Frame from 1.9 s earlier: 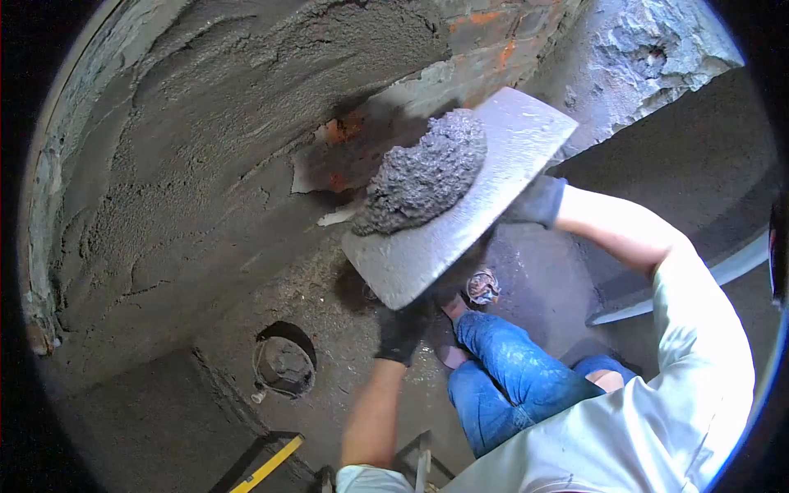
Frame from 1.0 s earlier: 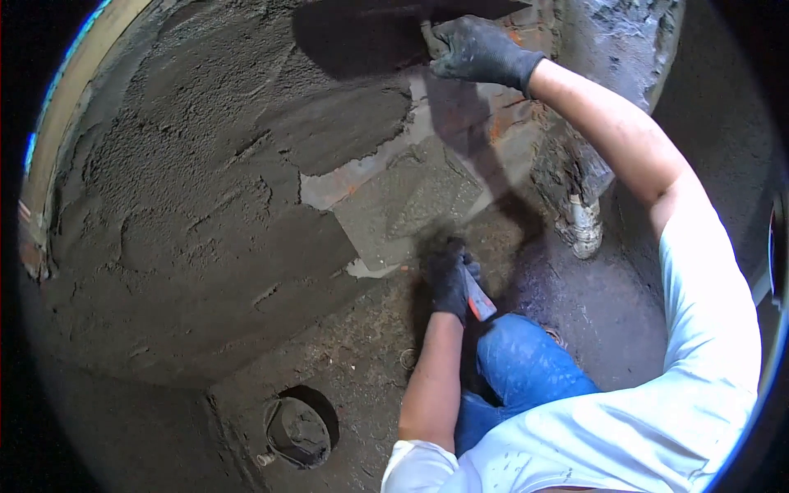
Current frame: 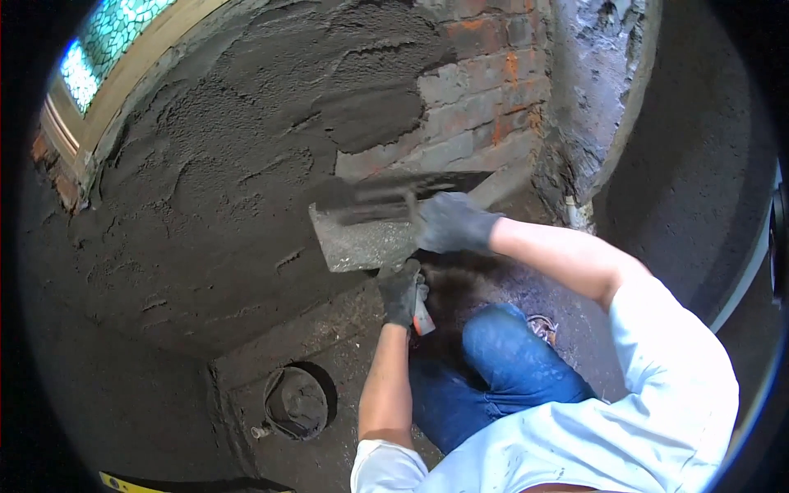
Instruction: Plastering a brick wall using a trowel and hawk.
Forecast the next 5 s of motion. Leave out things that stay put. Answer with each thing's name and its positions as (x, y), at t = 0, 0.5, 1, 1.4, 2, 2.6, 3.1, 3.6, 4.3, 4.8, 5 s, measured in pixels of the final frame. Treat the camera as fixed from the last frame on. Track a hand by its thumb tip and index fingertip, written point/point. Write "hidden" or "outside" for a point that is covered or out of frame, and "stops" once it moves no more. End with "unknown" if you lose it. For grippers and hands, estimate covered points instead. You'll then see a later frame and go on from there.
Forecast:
rectangular steel plastering trowel: (394, 200) (381, 156) (333, 104) (374, 79) (418, 15) (421, 210) (371, 181) (245, 46) (273, 97) (307, 23) (326, 11)
square plastering hawk with orange handle: (367, 228) (415, 242) (391, 239) (379, 246) (402, 208) (350, 222) (316, 208) (336, 228) (325, 273) (335, 250) (346, 238)
left hand: (415, 261)/(411, 269) (443, 285)/(446, 285) (423, 267)/(427, 270) (411, 281)/(413, 284) (436, 250)/(438, 256) (397, 263)/(393, 270) (353, 268)/(352, 270) (379, 278)/(378, 280) (370, 311)/(369, 316) (377, 289)/(376, 294) (385, 279)/(385, 281)
right hand: (433, 234)/(437, 226) (406, 178)/(411, 172) (352, 129)/(352, 123) (401, 106)/(396, 88) (443, 49)/(448, 39) (452, 230)/(456, 218) (414, 195)/(413, 182) (262, 75)/(274, 78) (294, 134)/(299, 137) (327, 56)/(329, 50) (360, 46)/(363, 45)

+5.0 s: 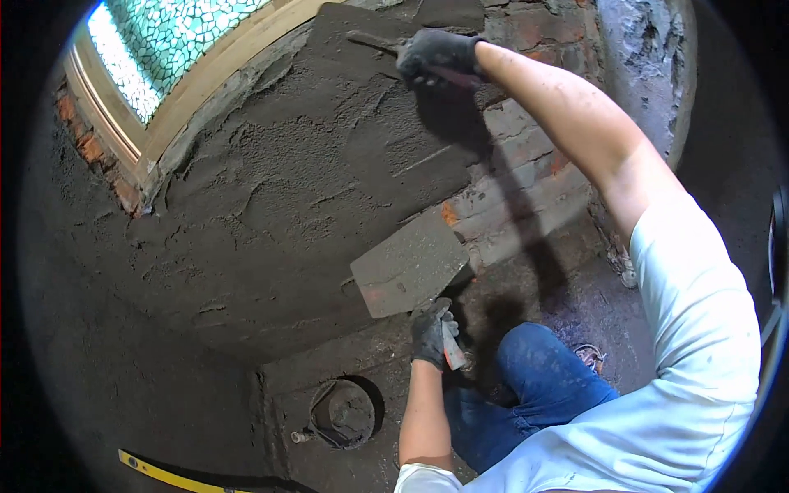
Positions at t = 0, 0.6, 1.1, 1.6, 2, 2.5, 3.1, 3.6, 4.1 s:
rectangular steel plastering trowel: (388, 49) (460, 264) (484, 303) (506, 340) (522, 368) (338, 371) (339, 390) (305, 384) (323, 408)
square plastering hawk with orange handle: (409, 265) (422, 310) (343, 492) outside outside (367, 484) (394, 447) (393, 447) (398, 442)
left hand: (444, 305)/(443, 307) (457, 339)/(460, 344) (375, 482)/(382, 485) outside outside (399, 481)/(403, 478) (423, 463)/(418, 457) (419, 461)/(412, 454) (424, 454)/(418, 448)
right hand: (423, 85)/(426, 83) (493, 252)/(494, 259) (534, 322)/(530, 320) (460, 427)/(457, 425) (516, 380)/(519, 376) (359, 375)/(352, 369) (355, 392)/(353, 391) (334, 409)/(331, 405) (344, 419)/(344, 418)

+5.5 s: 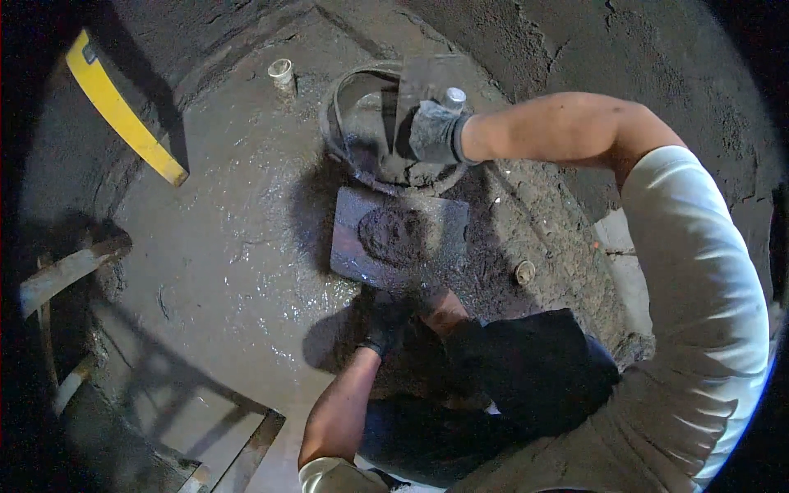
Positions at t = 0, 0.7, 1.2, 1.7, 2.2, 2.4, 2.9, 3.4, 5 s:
rectangular steel plastering trowel: (425, 105) (578, 248) (679, 351) (712, 297) (712, 288) (733, 289) (769, 304) (754, 288) (674, 315)
square plastering hawk with orange handle: (399, 240) (348, 240) (541, 192) (692, 253) (663, 287) (669, 288) (671, 297) (671, 299) (630, 282)
left hand: (414, 298)/(413, 289) (374, 307)/(374, 304) (519, 279)/(509, 289) (659, 309)/(657, 299) (639, 328)/(638, 324) (650, 333)/(647, 330) (653, 339)/(649, 339) (655, 340)/(651, 339) (616, 299)/(617, 289)
right hand: (433, 141)/(428, 138) (590, 284)/(583, 270) (651, 376)/(649, 377) (695, 327)/(696, 320) (700, 308)/(696, 313) (720, 312)/(717, 315) (754, 321)/(752, 324) (740, 306)/(737, 313) (672, 317)/(677, 308)

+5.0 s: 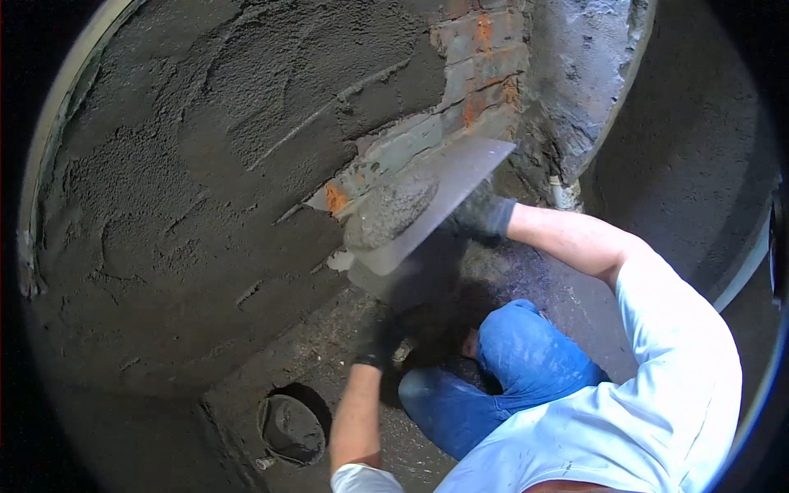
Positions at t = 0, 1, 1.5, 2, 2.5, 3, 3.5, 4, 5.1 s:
rectangular steel plastering trowel: (432, 207) (382, 81) (435, 228) (427, 217) (336, 149) (296, 309) (439, 307) (362, 376) (276, 402)
square plastering hawk with orange handle: (394, 274) (401, 213) (364, 249) (351, 244) (369, 276) (315, 356) outside (277, 489) (259, 460)
round black mortar bucket: (292, 428) (292, 428) (292, 428) (292, 428) (292, 428) (292, 428) (292, 428) (292, 428) (311, 404)
left hand: (405, 305)/(402, 291) (449, 242)/(453, 246) (410, 295)/(414, 303) (389, 307)/(388, 307) (414, 312)/(411, 314) (373, 383)/(376, 376) outside (303, 471)/(297, 466) (291, 446)/(289, 445)
right hand: (432, 213)/(423, 198) (420, 114)/(435, 101) (460, 256)/(473, 238) (447, 241)/(444, 221) (366, 165)/(373, 154) (375, 298)/(371, 291) (471, 308)/(457, 312) (370, 373)/(369, 369) (290, 416)/(288, 417)

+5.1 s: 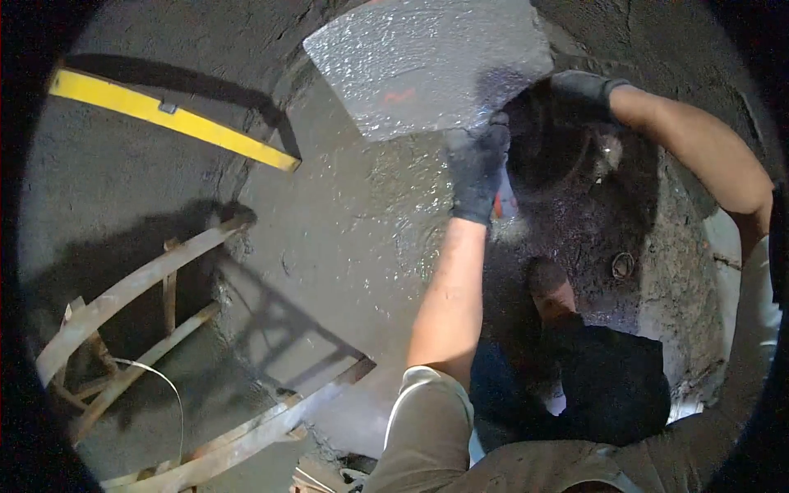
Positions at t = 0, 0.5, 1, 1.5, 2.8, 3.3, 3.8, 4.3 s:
rectangular steel plastering trowel: (561, 92) (553, 143) (558, 184) (581, 120) (597, 162) (603, 175) (594, 157) (577, 202)
square plastering hawk with orange handle: (425, 64) (406, 105) (379, 116) (442, 45) (462, 51) (477, 49) (466, 48) (468, 54)
round black mortar bucket: (549, 142) (508, 153) (506, 143) (527, 161) (546, 163) (542, 169) stops
left hand: (494, 125)/(488, 118) (487, 173)/(492, 169) (436, 144)/(440, 143) (481, 121)/(467, 106) (509, 145)/(499, 125) (510, 148)/(510, 133) (498, 160)/(495, 140) (508, 155)/(506, 137)
right hand: (542, 118)/(528, 108) (563, 186)/(561, 180) (546, 197)/(536, 179) (585, 179)/(573, 163) (594, 225)/(580, 217) (574, 197)/(560, 167) (589, 198)/(574, 171) (583, 222)/(575, 205)

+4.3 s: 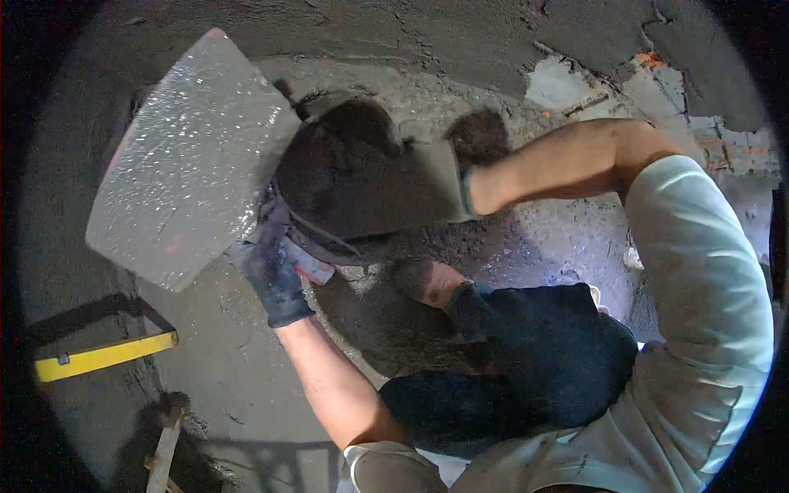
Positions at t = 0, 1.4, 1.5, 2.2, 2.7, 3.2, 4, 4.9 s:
rectangular steel plastering trowel: (388, 191) (417, 104) (417, 109) (394, 210) (367, 209) (349, 181) (653, 157) (650, 81)
square plastering hawk with orange handle: (191, 160) (223, 156) (221, 164) (220, 170) (158, 249) (304, 287) (496, 147) (563, 155)
round black mortar bucket: (339, 182) (366, 181) (366, 185) (367, 176) (280, 176) stops
left hand: (281, 216)/(273, 199) (321, 205)/(303, 187) (324, 205)/(304, 188) (320, 215)/(303, 203) (253, 282)/(248, 271) (362, 326)/(364, 316) (515, 226)/(513, 215) (567, 211)/(561, 219)
right hand: (406, 204)/(391, 194) (427, 145)/(420, 139) (431, 152)/(428, 147) (426, 221)/(410, 221) (399, 216)/(389, 224) (402, 235)/(390, 219) (643, 235)/(644, 217) (652, 121)/(648, 116)

